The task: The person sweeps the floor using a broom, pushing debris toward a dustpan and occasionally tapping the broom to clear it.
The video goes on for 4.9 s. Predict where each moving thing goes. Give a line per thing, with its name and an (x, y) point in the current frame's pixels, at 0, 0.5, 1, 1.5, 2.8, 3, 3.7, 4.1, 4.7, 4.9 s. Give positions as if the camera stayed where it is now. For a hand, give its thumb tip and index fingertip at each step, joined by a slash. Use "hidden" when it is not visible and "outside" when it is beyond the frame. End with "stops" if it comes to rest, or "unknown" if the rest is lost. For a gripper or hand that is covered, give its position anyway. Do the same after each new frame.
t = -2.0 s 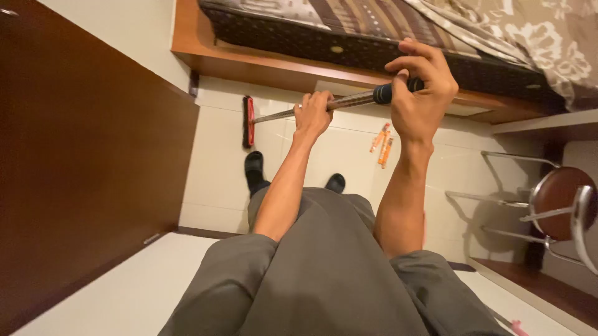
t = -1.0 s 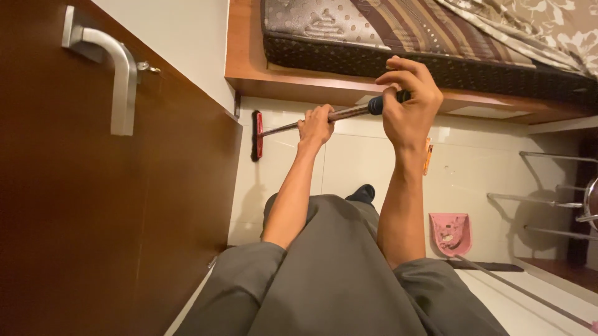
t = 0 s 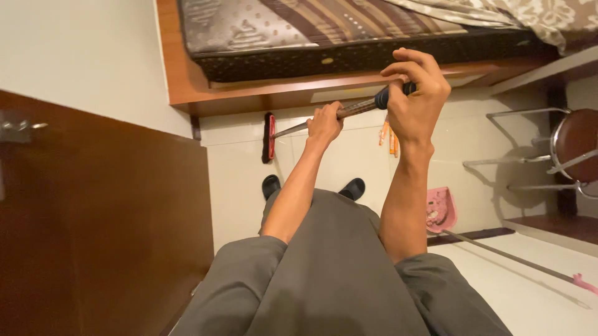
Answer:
red and black broom: (341, 113) (449, 114) (543, 125) (591, 138) outside outside outside outside outside outside
orange wrapper: (384, 132) (384, 132) (384, 132) hidden (528, 130) (534, 143) (537, 141) (537, 141) (550, 149) (555, 152)
orange wrapper: (393, 141) (393, 141) (426, 138) (494, 133) (504, 131) (506, 141) (508, 143) (509, 144) (526, 153) (532, 156)
left hand: (339, 121)/(341, 110) (427, 118)/(429, 113) (506, 128)/(509, 128) (547, 144)/(546, 145) (554, 164)/(556, 166) (564, 176)/(565, 178) (554, 165)/(558, 165) (555, 169)/(555, 168) (570, 189)/(573, 190) (577, 195)/(577, 196)
right hand: (401, 81)/(386, 69) (556, 84)/(548, 73) outside outside outside outside outside outside outside outside

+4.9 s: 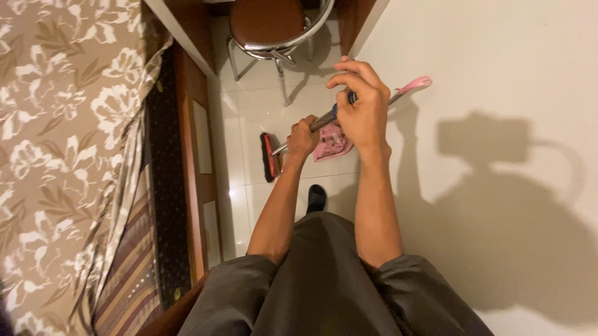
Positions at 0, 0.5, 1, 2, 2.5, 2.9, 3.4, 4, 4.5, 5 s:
red and black broom: (315, 126) (317, 120) (296, 130) (299, 131) (292, 134) (296, 129) (311, 118) (298, 132) (314, 129) (320, 122)
left hand: (316, 126)/(318, 122) (321, 125)/(321, 117) (297, 134)/(301, 125) (302, 134)/(302, 123) (295, 139)/(294, 128) (301, 134)/(300, 123) (313, 126)/(313, 114) (300, 135)/(300, 126) (315, 130)/(313, 120) (318, 124)/(318, 114)
right hand: (348, 92)/(333, 85) (355, 82)/(340, 75) (334, 96)/(323, 91) (336, 97)/(325, 93) (323, 102)/(312, 99) (331, 95)/(319, 89) (350, 81)/(339, 77) (334, 97)/(322, 92) (352, 95)/(339, 92) (367, 80)/(354, 76)

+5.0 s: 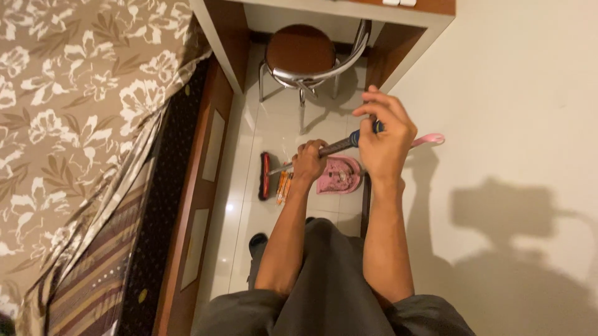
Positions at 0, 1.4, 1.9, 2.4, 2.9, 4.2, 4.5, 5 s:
red and black broom: (323, 152) (308, 166) (292, 169) (280, 178) (274, 195) (283, 291) (273, 308) (248, 329)
left hand: (324, 155)/(326, 145) (310, 165)/(309, 158) (300, 170)/(296, 159) (290, 178)/(288, 167) (288, 193)/(286, 183) (294, 265)/(293, 256) (286, 279)/(284, 266) (267, 294)/(267, 285)
right hand: (372, 120)/(360, 113) (357, 133)/(344, 131) (323, 139)/(314, 131) (304, 153)/(292, 145) (299, 182)/(284, 175) (323, 318)/(309, 319) outside outside

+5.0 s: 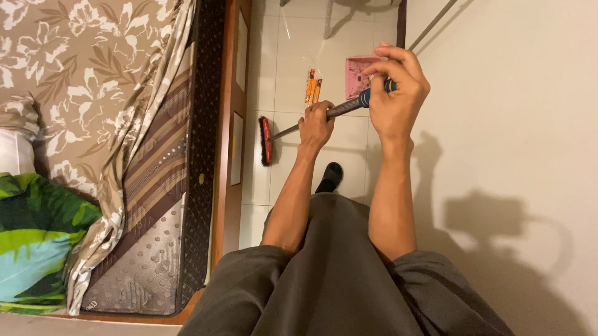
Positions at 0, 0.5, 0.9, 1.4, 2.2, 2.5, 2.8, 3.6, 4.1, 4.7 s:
red and black broom: (331, 113) (334, 131) (349, 144) (353, 168) (312, 193) (311, 198) (323, 200) (343, 236) (328, 250) (312, 264)
left hand: (332, 117)/(331, 109) (338, 134)/(336, 123) (349, 142)/(347, 131) (349, 161)/(348, 150) (316, 182)/(315, 172) (316, 186)/(315, 176) (326, 187)/(324, 178) (340, 216)/(339, 206) (328, 228)/(327, 218) (315, 240)/(314, 230)
right hand: (382, 75)/(368, 73) (381, 101)/(366, 98) (404, 119)/(392, 118) (417, 158)/(403, 156) (358, 192)/(342, 188) (350, 197)/(337, 193) (369, 202)/(354, 198) (399, 246)/(385, 248) (374, 267)/(360, 266) (352, 285)/(338, 286)

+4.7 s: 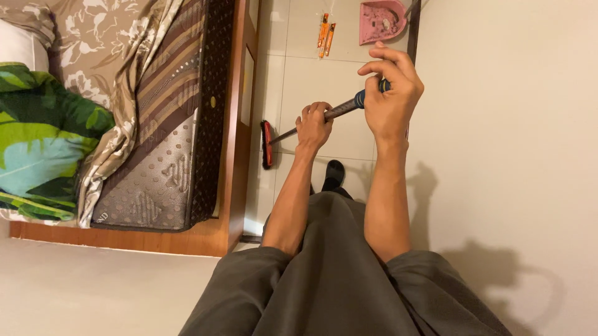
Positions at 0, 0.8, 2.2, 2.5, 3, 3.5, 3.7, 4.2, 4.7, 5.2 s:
red and black broom: (329, 115) (330, 123) (401, 114) (412, 108) (404, 110) (393, 121) (397, 125) (390, 136) (379, 126) (392, 103)
left hand: (330, 120)/(329, 109) (332, 126)/(331, 114) (390, 116)/(388, 106) (396, 112)/(394, 101) (387, 115)/(384, 103) (380, 123)/(375, 113) (385, 128)/(381, 117) (379, 135)/(377, 124) (370, 127)/(367, 118) (379, 106)/(375, 96)
right hand: (377, 78)/(363, 72) (378, 91)/(363, 84) (480, 75)/(466, 70) (499, 63)/(485, 59) (486, 60)/(474, 56) (466, 78)/(454, 73) (468, 87)/(456, 81) (465, 103)/(450, 98) (443, 85)/(431, 83) (460, 46)/(447, 49)

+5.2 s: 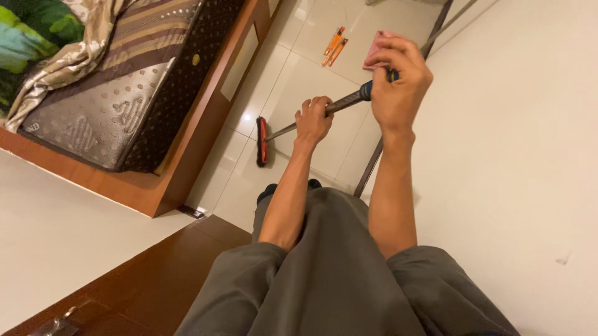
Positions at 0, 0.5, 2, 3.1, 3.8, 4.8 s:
red and black broom: (330, 109) (291, 101) (329, 62) (278, 128) (296, 93) (328, 24)
left hand: (330, 115)/(330, 104) (296, 110)/(294, 104) (321, 75)/(318, 69) (280, 127)/(274, 124) (293, 100)/(288, 95) (316, 45)/(302, 41)
right hand: (384, 66)/(369, 62) (323, 44)/(306, 42) outside (275, 79)/(264, 78) (306, 32)/(296, 38) outside

